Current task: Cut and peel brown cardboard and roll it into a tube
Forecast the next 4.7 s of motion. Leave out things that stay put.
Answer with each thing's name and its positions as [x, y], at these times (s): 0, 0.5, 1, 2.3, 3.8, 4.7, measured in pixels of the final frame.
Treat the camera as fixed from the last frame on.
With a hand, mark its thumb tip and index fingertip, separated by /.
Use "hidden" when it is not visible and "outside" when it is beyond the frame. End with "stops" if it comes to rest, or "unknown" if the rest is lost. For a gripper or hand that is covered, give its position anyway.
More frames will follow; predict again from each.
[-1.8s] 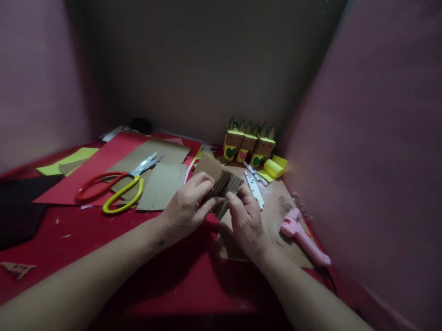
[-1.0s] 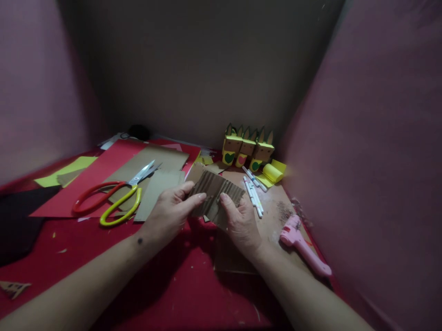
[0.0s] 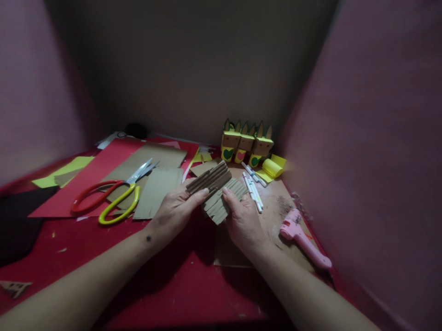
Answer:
brown cardboard piece: [211, 181] [215, 184] [218, 188] [214, 185] [216, 193] [199, 182]
corrugated cardboard layer: [224, 201] [229, 199] [232, 196] [228, 204] [234, 202] [221, 203]
left hand: [210, 189]/[217, 185] [207, 202]/[221, 195] [211, 205]/[220, 202] [212, 203]/[207, 185] [224, 208]/[215, 196] [198, 187]/[197, 195]
right hand: [223, 189]/[216, 185] [226, 188]/[218, 184] [218, 196]/[211, 208] [222, 193]/[216, 193] [221, 201]/[221, 200] [217, 203]/[218, 206]

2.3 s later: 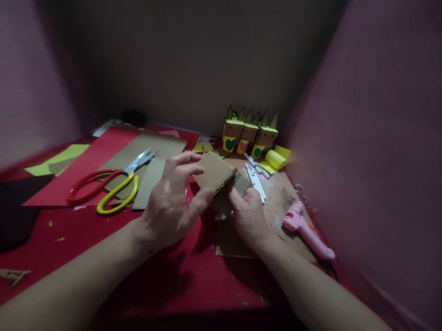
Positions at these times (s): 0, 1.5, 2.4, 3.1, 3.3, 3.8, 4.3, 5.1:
brown cardboard piece: [215, 175] [218, 183] [200, 171] [198, 170] [197, 171] [191, 164] [182, 155] hidden
corrugated cardboard layer: [230, 195] [237, 192] [224, 194] [225, 197] [222, 198] [220, 199] [215, 200] [182, 210]
left hand: [214, 193]/[209, 174] [226, 199]/[216, 187] [198, 177]/[197, 185] [207, 181]/[212, 181] [206, 180]/[208, 176] [201, 179]/[205, 182] [196, 163]/[196, 158] unknown
right hand: [224, 183]/[217, 183] [223, 192]/[223, 191] [219, 193]/[220, 196] [219, 194]/[218, 187] [218, 192]/[217, 195] [216, 195]/[210, 196] [210, 207]/[207, 211] [211, 285]/[184, 222]

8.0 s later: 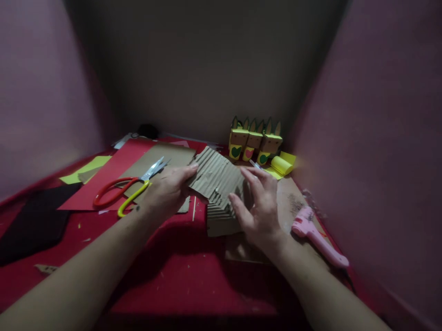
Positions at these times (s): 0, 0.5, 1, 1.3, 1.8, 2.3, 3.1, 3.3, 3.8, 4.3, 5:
brown cardboard piece: [217, 178] [223, 179] [224, 182] [224, 183] [220, 179] [220, 175] [214, 159] [216, 162] [229, 166] [222, 175] [225, 177]
ragged brown paper scrap: hidden hidden hidden hidden [238, 193] [244, 187] [182, 262] stops
right hand: [231, 197]/[236, 174] [220, 206]/[230, 194] [228, 201]/[235, 213] [233, 198]/[240, 211] [240, 197]/[242, 202] [251, 190]/[259, 193] [247, 189]/[248, 201] [252, 182]/[251, 177] [243, 186]/[243, 183] [227, 207]/[220, 195] [225, 206]/[218, 197]

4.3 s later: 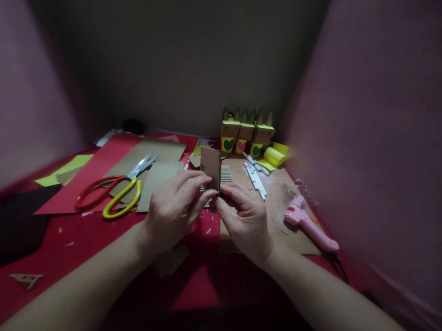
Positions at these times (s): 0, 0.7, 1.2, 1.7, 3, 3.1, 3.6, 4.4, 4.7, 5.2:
brown cardboard piece: [211, 168] [214, 169] [211, 170] [212, 171] [215, 186] stops
left hand: [213, 192]/[213, 183] [208, 195]/[214, 186] [209, 196]/[214, 190] [211, 195]/[214, 191] [208, 189]/[213, 189] [208, 189]/[213, 189] [209, 190]/[213, 191] stops
right hand: [217, 201]/[209, 189] [216, 200]/[207, 191] [215, 202]/[205, 195] [216, 200]/[207, 194] [224, 183]/[224, 194] [223, 184]/[224, 194] [223, 183]/[224, 194] [226, 186]/[228, 196] stops

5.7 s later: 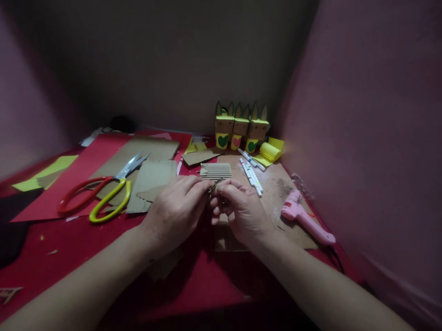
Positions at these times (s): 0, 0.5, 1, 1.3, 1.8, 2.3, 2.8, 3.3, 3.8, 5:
brown cardboard piece: [211, 188] [208, 184] [208, 180] [210, 179] [211, 181] [205, 178] [197, 175] [203, 175] [202, 175] [204, 181]
small brown paper strip: hidden hidden hidden hidden hidden [210, 185] [204, 224] stops
left hand: [206, 195]/[215, 190] [203, 189]/[209, 188] [196, 181]/[200, 187] [200, 185]/[204, 189] [198, 185]/[203, 188] [190, 177]/[195, 180] [179, 167]/[186, 170] [201, 189]/[197, 169] [200, 188]/[205, 193] [200, 196]/[207, 200]
right hand: [217, 187]/[220, 193] [205, 193]/[206, 201] [204, 193]/[204, 203] [210, 180]/[209, 193] [206, 188]/[213, 194] [203, 192]/[208, 199] [217, 189]/[220, 190] [214, 184]/[204, 175] [209, 188]/[197, 175] [215, 176]/[209, 184]

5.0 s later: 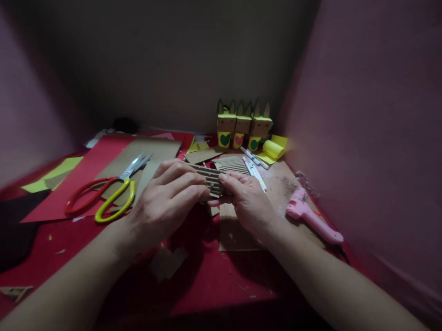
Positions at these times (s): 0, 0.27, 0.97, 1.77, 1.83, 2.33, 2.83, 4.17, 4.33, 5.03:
brown cardboard piece: [207, 180] [210, 176] [215, 165] [206, 183] [207, 183] [236, 166] [232, 170] [224, 206] [216, 189] [213, 193]
ragged brown paper scrap: [168, 263] [168, 263] [168, 263] [168, 263] [168, 263] [170, 276] hidden hidden hidden hidden
left hand: [203, 196]/[210, 199] [199, 192]/[210, 196] [178, 168]/[183, 169] [196, 179]/[197, 182] [196, 178]/[196, 181] [189, 251]/[191, 239] unknown
right hand: [218, 174]/[212, 182] [221, 172]/[215, 177] [241, 162]/[238, 165] [235, 165]/[229, 168] [230, 166]/[224, 171] [256, 157]/[255, 156] [254, 159]/[255, 155] [237, 164]/[220, 171] [231, 175]/[221, 178] [222, 202]/[216, 193]

